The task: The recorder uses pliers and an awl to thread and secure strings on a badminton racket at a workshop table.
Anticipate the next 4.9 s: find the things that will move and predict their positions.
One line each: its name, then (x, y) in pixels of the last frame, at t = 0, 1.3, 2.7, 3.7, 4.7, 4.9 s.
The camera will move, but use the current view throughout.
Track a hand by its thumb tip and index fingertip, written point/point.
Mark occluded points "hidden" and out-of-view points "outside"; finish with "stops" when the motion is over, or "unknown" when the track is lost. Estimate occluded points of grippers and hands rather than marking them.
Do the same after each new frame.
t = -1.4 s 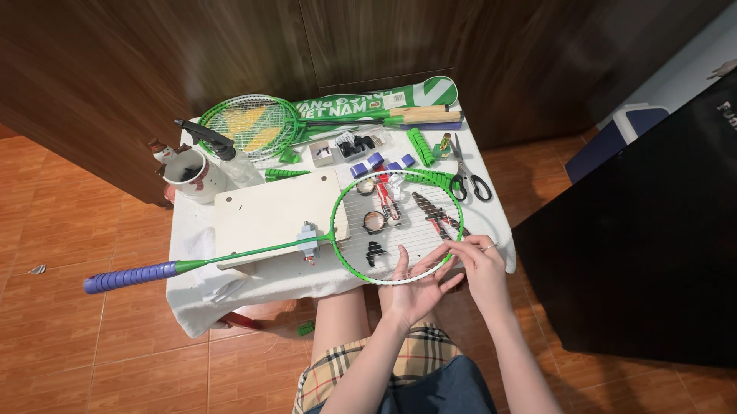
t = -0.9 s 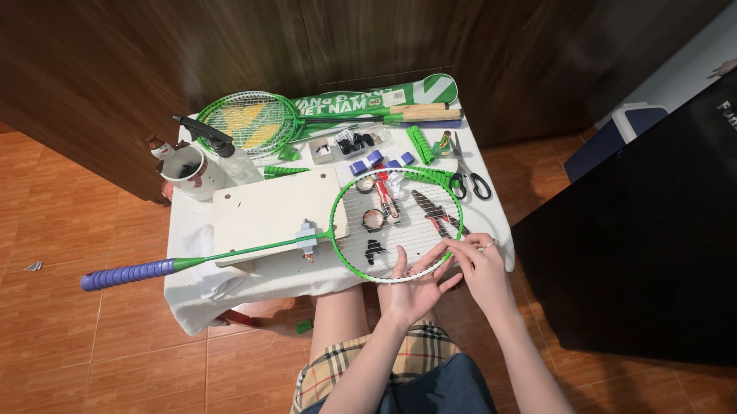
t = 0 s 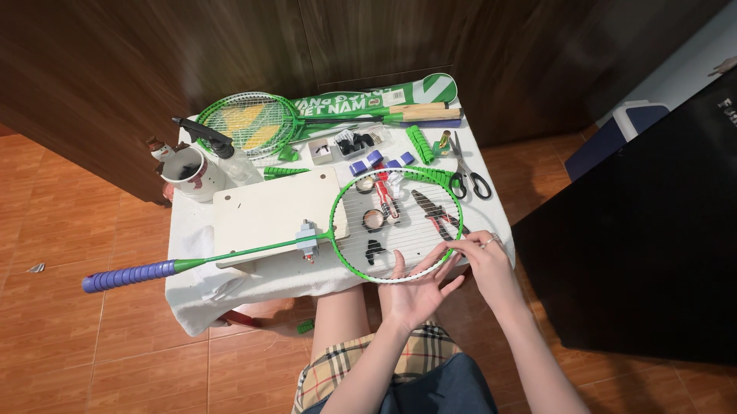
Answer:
thin white racket string: (448, 248) (448, 242) (442, 237) stops
left hand: (392, 249)/(446, 244) (397, 238)/(450, 238) (392, 246)/(438, 236) (395, 236)/(443, 231) (385, 229)/(439, 227) (384, 233)/(438, 230)
right hand: (465, 251)/(452, 242) (454, 236)/(455, 234) (449, 244)/(448, 237) (445, 232)/(442, 231) (449, 211)/(454, 200) (446, 235)/(451, 228)

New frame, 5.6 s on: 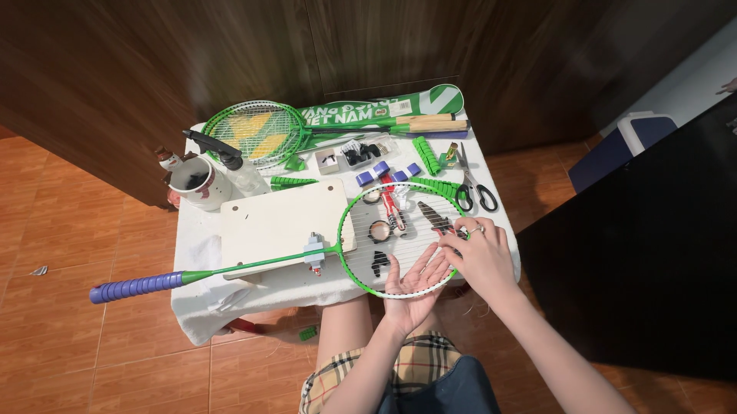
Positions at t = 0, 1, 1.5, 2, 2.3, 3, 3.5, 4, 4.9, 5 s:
thin white racket string: (442, 247) (441, 242) (440, 239) (439, 240) (438, 238) (436, 237) (435, 234) (433, 232) (429, 224) (431, 224)
left hand: (386, 253)/(436, 244) (385, 249)/(434, 239) (387, 241)/(442, 238) (388, 245)/(440, 240) (386, 247)/(433, 236) (387, 240)/(438, 233) (385, 237)/(438, 231) (386, 239)/(430, 227) (385, 232)/(434, 223) (386, 231)/(435, 222)
right hand: (445, 251)/(445, 243) (446, 239)/(447, 233) (440, 235)/(443, 229) (439, 242)/(442, 237) (441, 244)/(441, 240) (436, 232)/(436, 231) (437, 231)/(443, 225) (436, 234)/(437, 231) (431, 220)/(432, 219) (432, 215)/(432, 215)

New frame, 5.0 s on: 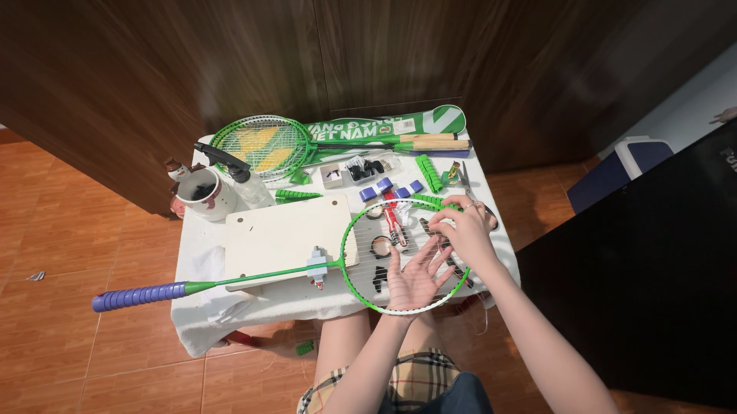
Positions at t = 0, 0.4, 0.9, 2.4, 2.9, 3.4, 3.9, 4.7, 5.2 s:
thin white racket string: (433, 239) (432, 240) (431, 238) (428, 235) (429, 234) (427, 230) (435, 228) stops
left hand: (388, 245)/(437, 238) (389, 246)/(435, 239) (388, 250)/(425, 236) (388, 241)/(430, 232) (387, 242)/(420, 225) (387, 236)/(428, 228) (389, 231)/(433, 222) (394, 225)/(438, 217) (403, 284)/(420, 292)
right hand: (435, 230)/(434, 230) (435, 240)/(437, 237) (432, 240)/(434, 239) (428, 234)/(432, 231) (431, 233)/(429, 232) (426, 225)/(425, 223) (441, 202)/(443, 201) (447, 188)/(442, 186) (452, 183)/(448, 185)

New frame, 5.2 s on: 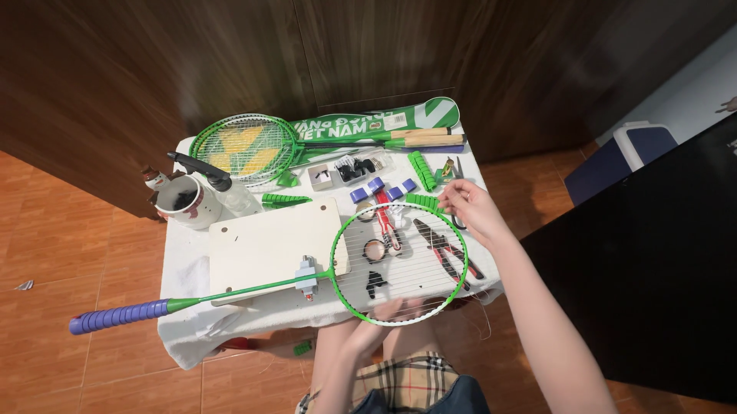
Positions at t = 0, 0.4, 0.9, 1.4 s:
thin white racket string: (434, 235) (435, 234) (438, 215) (436, 223)
left hand: (398, 296)/(417, 303) (408, 306)/(422, 317) (435, 215)/(436, 209) (430, 232)/(429, 234)
right hand: (448, 189)/(443, 191) (453, 192)/(449, 194) (442, 205)/(440, 206) (474, 198)/(467, 197)

